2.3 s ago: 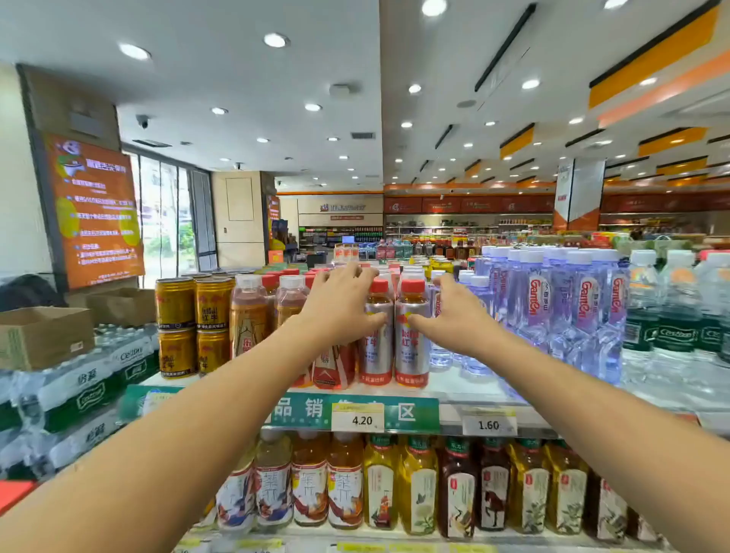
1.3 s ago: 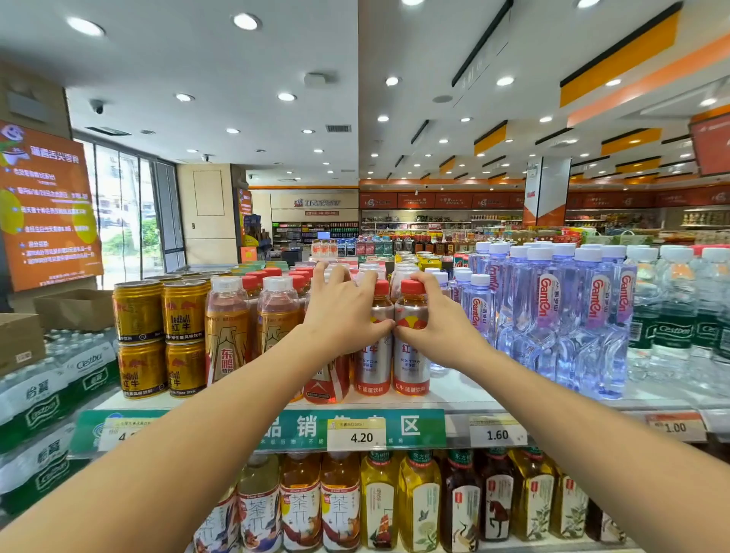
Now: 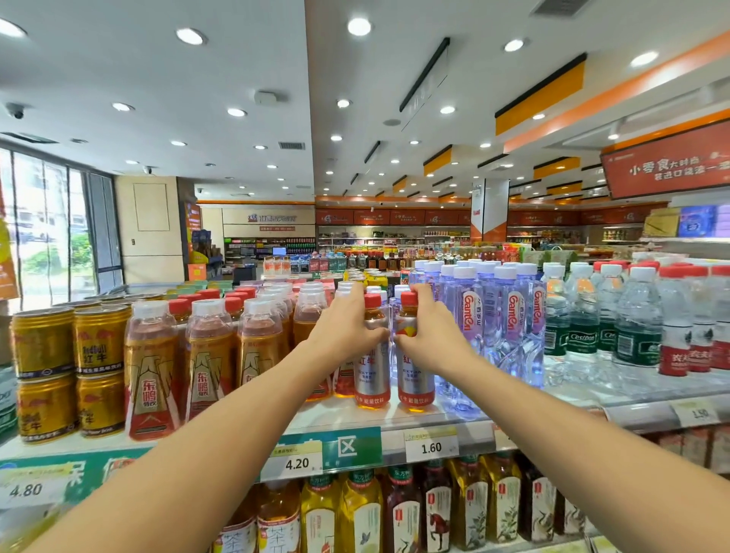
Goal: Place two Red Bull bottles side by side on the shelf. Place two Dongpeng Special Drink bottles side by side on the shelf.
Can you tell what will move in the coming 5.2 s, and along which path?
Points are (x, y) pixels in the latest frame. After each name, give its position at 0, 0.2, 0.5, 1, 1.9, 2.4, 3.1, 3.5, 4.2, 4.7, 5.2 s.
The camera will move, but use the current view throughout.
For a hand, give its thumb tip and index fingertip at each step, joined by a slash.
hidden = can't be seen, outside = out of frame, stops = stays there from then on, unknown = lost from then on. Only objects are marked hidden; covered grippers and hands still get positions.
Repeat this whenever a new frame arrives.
amber Dongpeng drink bottle: (262, 358) (262, 358) (262, 358) (262, 358) (262, 358) (262, 358) (262, 358) (250, 367) (310, 342) (328, 355) (333, 357)
left hand: (389, 330)/(371, 303) (394, 331)/(376, 304) (396, 330)/(375, 303) (394, 335)/(373, 285) (382, 390)/(361, 351) (356, 427)/(339, 414) (226, 329)/(195, 280) (233, 337)/(202, 285) stops
right hand: (395, 334)/(407, 290) (402, 338)/(413, 294) (405, 343)/(417, 293) (398, 347)/(415, 291) (407, 347)/(412, 298) (389, 330)/(405, 280) (233, 348)/(276, 289) (234, 361)/(265, 294) (296, 335)/(321, 276) (307, 346)/(332, 287) (314, 346)/(346, 290)

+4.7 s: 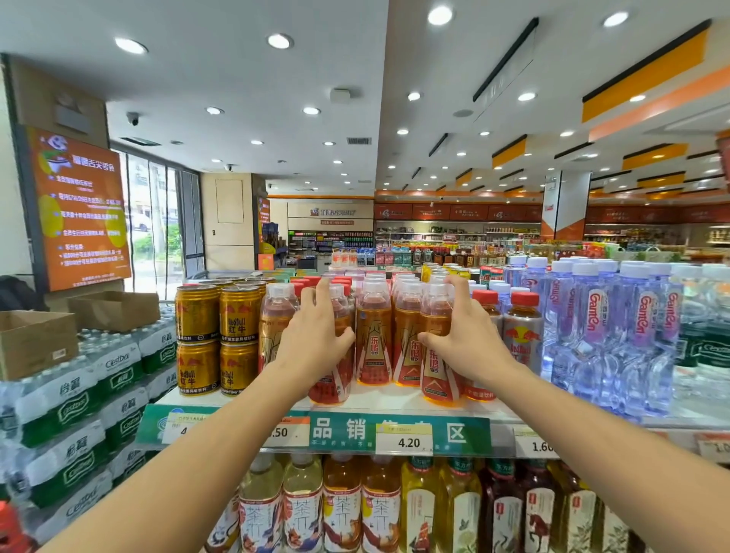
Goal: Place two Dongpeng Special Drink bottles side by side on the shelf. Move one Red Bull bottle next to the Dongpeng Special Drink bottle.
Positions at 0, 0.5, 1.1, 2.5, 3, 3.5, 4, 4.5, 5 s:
silver Red Bull bottle with red cap: (485, 345) (485, 345) (485, 345) (485, 345) (485, 345) (485, 345) (485, 345) (490, 332) (503, 273)
amber Dongpeng drink bottle: (333, 345) (332, 346) (334, 346) (411, 349) stops
left hand: (351, 323)/(325, 273) (350, 322)/(326, 272) (353, 321)/(329, 272) (437, 328)/(409, 279) (434, 329)/(409, 270) (405, 361)/(379, 309) (382, 400)/(362, 395) (383, 401)/(361, 403) (383, 401)/(360, 408)
right hand: (418, 333)/(444, 278) (423, 333)/(455, 281) (439, 339)/(466, 275) (478, 423)/(487, 416) (478, 422)/(489, 416) (493, 280)/(493, 265) (474, 298)/(488, 291) (479, 286)/(489, 281) (500, 225)/(514, 209)

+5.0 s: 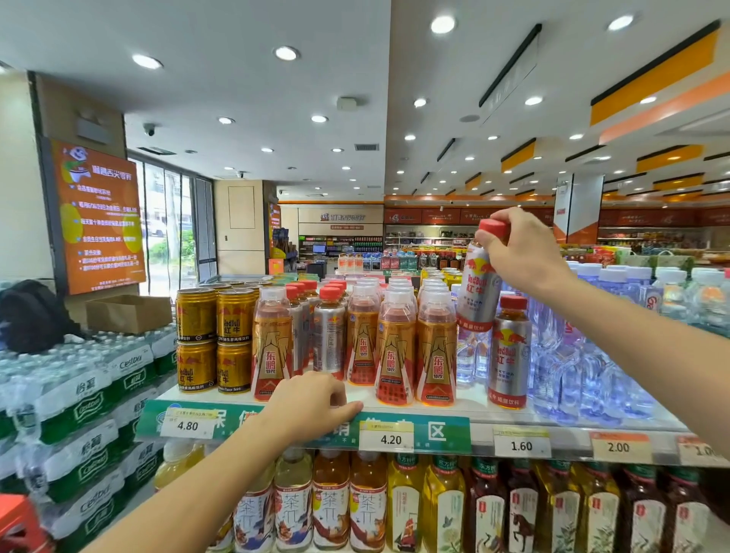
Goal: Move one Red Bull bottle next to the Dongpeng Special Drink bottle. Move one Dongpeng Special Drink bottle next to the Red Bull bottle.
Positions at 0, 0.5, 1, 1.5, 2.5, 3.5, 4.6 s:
silver Red Bull bottle with red cap: (481, 277) (437, 267) (324, 335) (322, 347) (320, 347) (314, 340) (314, 340)
amber Dongpeng drink bottle: (273, 344) (273, 344) (273, 344) (273, 344) (273, 344) (269, 337) (355, 322)
left hand: (366, 400)/(345, 406) (352, 377)/(339, 379) (304, 358)/(296, 357) (288, 366)/(281, 366) (285, 377)/(278, 377) (278, 401)/(268, 397) (294, 386)/(283, 384)
right hand: (478, 231)/(493, 216) (431, 202)/(439, 200) (317, 282)/(329, 280) (314, 301)/(329, 301) (309, 305)/(325, 292) (236, 328)/(287, 291) (322, 316)/(370, 289)

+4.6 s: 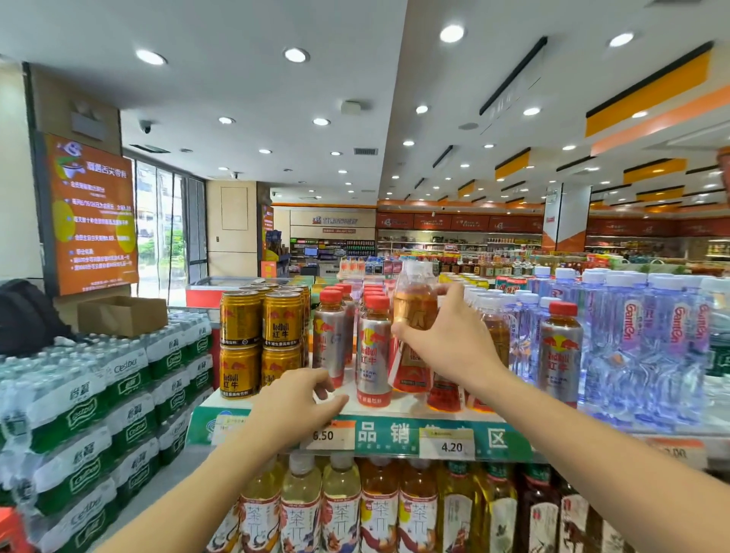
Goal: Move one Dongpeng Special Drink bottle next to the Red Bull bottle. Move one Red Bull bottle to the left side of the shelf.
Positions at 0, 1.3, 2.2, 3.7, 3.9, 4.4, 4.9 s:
silver Red Bull bottle with red cap: (374, 351) (357, 350) stops
amber Dongpeng drink bottle: (413, 327) (401, 351) (403, 352) (415, 353) stops
left hand: (352, 392)/(336, 390) (377, 378)/(347, 358) (380, 381)/(348, 357) (428, 382)/(400, 358) (427, 383)/(400, 360) (416, 396)/(398, 369) (405, 416)/(394, 412)
right hand: (389, 321)/(433, 294) (386, 341)/(432, 304) (388, 348)/(430, 310) (468, 377)/(515, 338) (468, 377)/(516, 338) (507, 358)/(531, 342) (556, 350)/(596, 328)

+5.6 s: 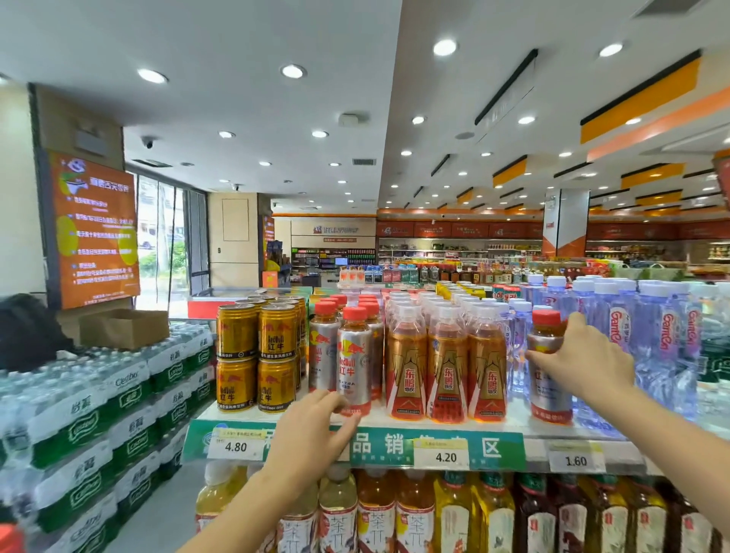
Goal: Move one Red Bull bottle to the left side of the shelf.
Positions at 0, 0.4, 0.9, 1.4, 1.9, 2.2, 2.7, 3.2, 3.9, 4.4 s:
silver Red Bull bottle with red cap: (549, 367) (553, 358) (343, 330) (312, 363) stops
left hand: (362, 411)/(353, 405) (325, 417)/(314, 411) (302, 423)/(288, 412) (299, 425)/(285, 414) (299, 424)/(285, 415) (299, 425)/(285, 420) stops
right hand: (525, 349)/(572, 334) (524, 343)/(565, 324) (323, 308)/(354, 282) (293, 342)/(322, 320) (299, 338)/(328, 316) (302, 342)/(330, 311) (332, 292)/(348, 281) (343, 317)/(356, 305) (360, 320)/(365, 308) (352, 318)/(363, 307)

